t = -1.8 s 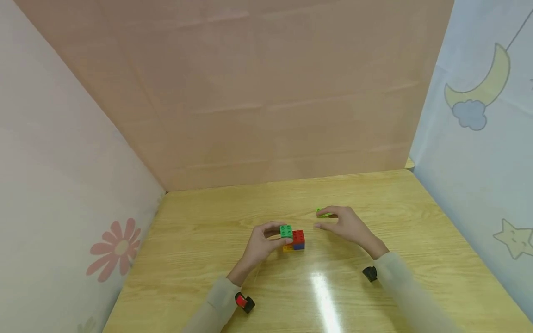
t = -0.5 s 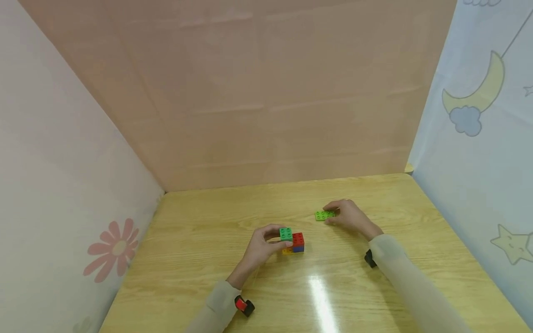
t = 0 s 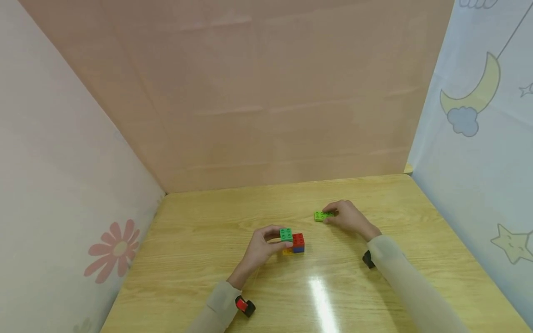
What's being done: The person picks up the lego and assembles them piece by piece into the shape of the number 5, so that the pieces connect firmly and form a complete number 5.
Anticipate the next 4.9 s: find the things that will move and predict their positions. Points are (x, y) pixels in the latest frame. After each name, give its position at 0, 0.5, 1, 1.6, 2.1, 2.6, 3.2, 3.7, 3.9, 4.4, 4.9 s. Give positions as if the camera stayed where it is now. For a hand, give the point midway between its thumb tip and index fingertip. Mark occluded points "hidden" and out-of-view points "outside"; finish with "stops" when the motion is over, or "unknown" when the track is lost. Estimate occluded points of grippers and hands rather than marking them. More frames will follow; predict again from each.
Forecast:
lime green flat lego plate: (324, 216) (321, 215) (311, 216) (299, 223) (292, 229) stops
right hand: (329, 219) (326, 218) (315, 220) (303, 228) (296, 235) stops

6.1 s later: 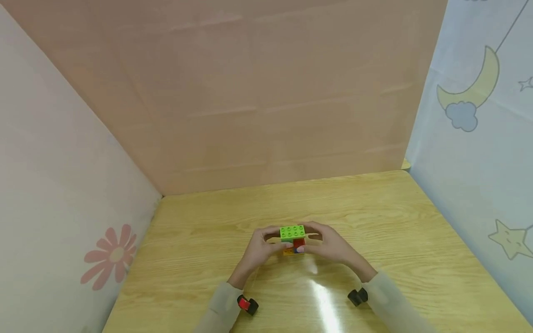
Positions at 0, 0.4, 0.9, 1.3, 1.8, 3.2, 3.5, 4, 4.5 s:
lime green flat lego plate: (292, 231) (292, 231) (292, 231) (293, 232) (292, 232) (284, 213) stops
stack of yellow, blue, red and green lego bricks: (293, 245) (293, 245) (293, 245) (294, 246) (293, 246) (286, 234) (285, 231) stops
left hand: (296, 241) (296, 240) (296, 240) (296, 241) (295, 240) (281, 222) stops

